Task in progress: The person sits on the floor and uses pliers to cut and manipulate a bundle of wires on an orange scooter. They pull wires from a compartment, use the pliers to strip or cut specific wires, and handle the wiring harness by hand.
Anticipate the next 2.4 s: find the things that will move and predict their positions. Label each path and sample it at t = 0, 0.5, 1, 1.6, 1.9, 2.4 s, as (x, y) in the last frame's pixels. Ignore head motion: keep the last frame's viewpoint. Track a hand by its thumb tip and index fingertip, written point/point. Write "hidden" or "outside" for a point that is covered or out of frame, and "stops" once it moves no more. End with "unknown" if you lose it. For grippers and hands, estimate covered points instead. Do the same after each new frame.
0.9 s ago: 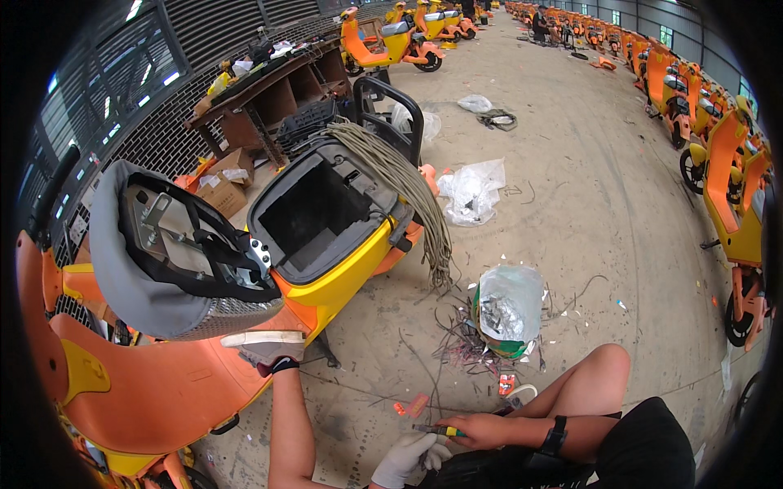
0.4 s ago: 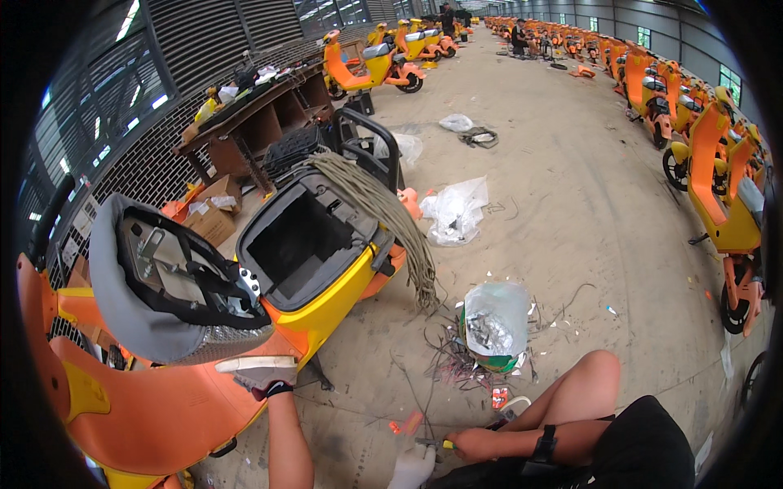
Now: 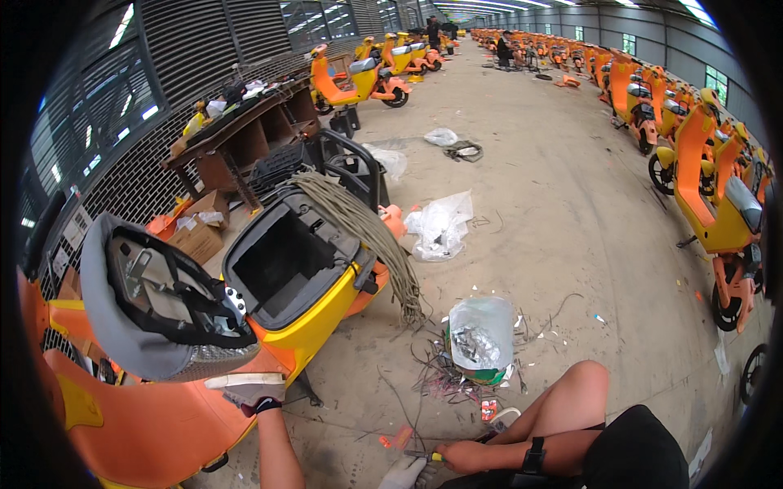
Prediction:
thin gray wire: (421, 443) (420, 441) (416, 442) (421, 445) (416, 451) (407, 469)
left hand: (420, 460)/(430, 460) (423, 470)/(430, 461) (431, 460)/(428, 457) (419, 466)/(423, 461) (413, 463)/(422, 461) (398, 465)/(418, 471)
right hand: (443, 465)/(439, 455) (447, 461)/(439, 454) (452, 463)/(447, 449) (443, 464)/(437, 455) (440, 470)/(430, 457) (436, 470)/(416, 457)

